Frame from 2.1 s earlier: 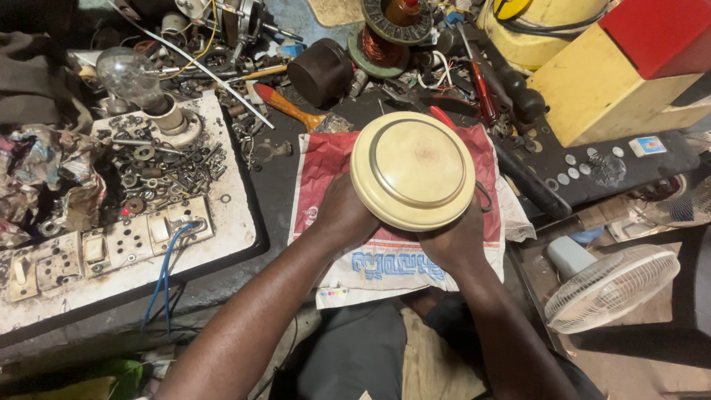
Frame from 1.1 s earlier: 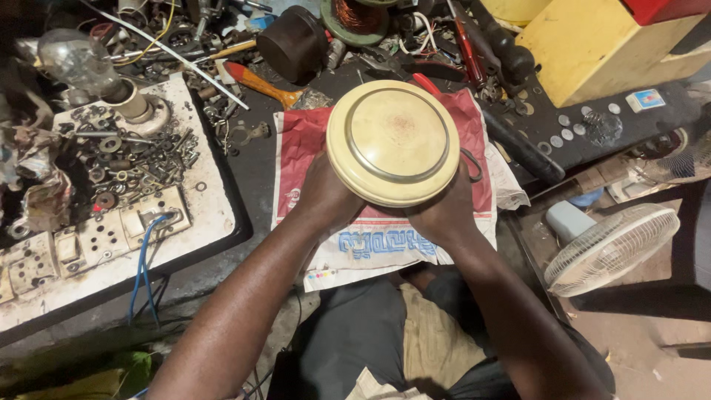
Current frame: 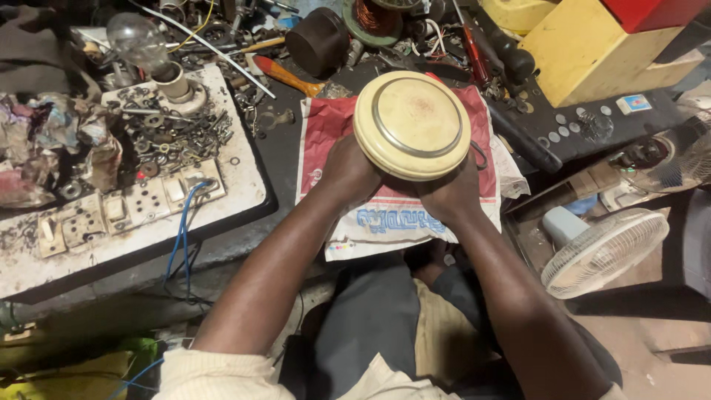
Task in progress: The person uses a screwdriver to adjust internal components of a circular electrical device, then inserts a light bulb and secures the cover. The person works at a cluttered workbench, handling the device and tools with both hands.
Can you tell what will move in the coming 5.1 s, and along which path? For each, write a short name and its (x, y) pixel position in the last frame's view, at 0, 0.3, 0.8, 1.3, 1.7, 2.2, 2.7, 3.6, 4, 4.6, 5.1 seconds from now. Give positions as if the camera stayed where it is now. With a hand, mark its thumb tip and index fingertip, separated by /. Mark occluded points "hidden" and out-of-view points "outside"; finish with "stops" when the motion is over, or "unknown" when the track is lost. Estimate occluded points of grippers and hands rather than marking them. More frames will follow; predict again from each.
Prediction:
cream ceiling fan motor housing: (412, 126) (414, 124) (407, 117) (408, 124) (400, 144) (408, 134) (407, 126) (416, 143) (416, 145) (414, 147) (412, 138)
left hand: (391, 149)/(393, 132) (390, 150)/(393, 135) (387, 144)/(391, 131) (392, 148)/(391, 128) (382, 160)/(376, 137) (391, 157)/(384, 137) (390, 157)/(389, 143) (393, 171)/(397, 153) (396, 171)/(397, 156) (399, 165)/(397, 143) (393, 164)/(394, 144)
right hand: (410, 162)/(424, 133) (410, 161)/(418, 136) (397, 157)/(402, 133) (401, 168)/(413, 133) unknown

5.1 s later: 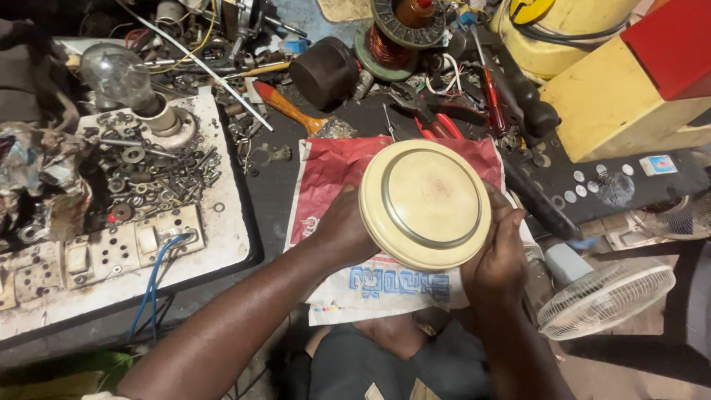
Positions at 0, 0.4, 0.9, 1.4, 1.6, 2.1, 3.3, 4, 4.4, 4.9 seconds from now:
cream ceiling fan motor housing: (425, 204) (429, 201) (426, 202) (424, 204) (423, 201) (426, 200) (422, 213) (433, 225) (446, 239) (489, 208)
left hand: (401, 229)/(404, 206) (391, 224)/(397, 213) (395, 225)/(401, 210) (396, 223)/(400, 208) (392, 226)/(399, 211) (393, 224)/(396, 209) (396, 233)/(403, 215) (400, 238)/(403, 220) (401, 248)/(409, 231) (458, 248)/(419, 234)
right hand: (511, 215)/(477, 185) (526, 199)/(474, 161) (480, 163)/(444, 147) (510, 254)/(484, 232) (450, 264)/(449, 241) (437, 233)/(455, 197) (449, 236)/(454, 203) (447, 277)/(484, 236) (475, 275)/(498, 243) (501, 262)/(503, 223)

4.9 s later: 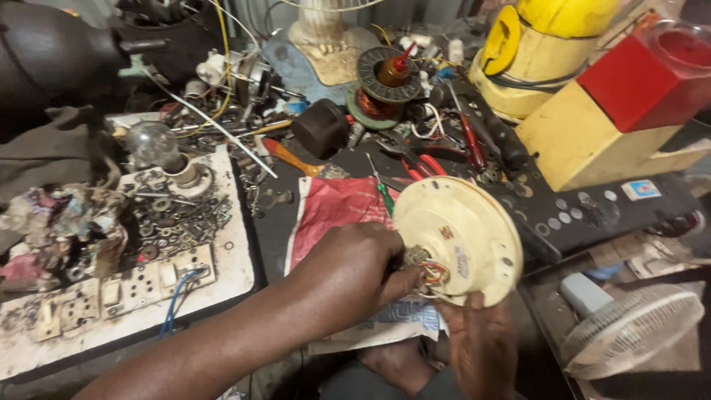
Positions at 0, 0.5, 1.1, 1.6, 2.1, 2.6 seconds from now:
cream ceiling fan motor housing: (453, 241) (412, 267) (408, 278) (407, 265) stops
left hand: (421, 278)/(390, 269) (417, 245)/(396, 244) (431, 277)/(427, 256) (434, 270)/(429, 251) stops
right hand: (476, 290)/(477, 254) (440, 297)/(422, 281) (443, 314)/(432, 299) (517, 226)/(527, 228) (492, 183)/(502, 155) (516, 172)/(517, 164)

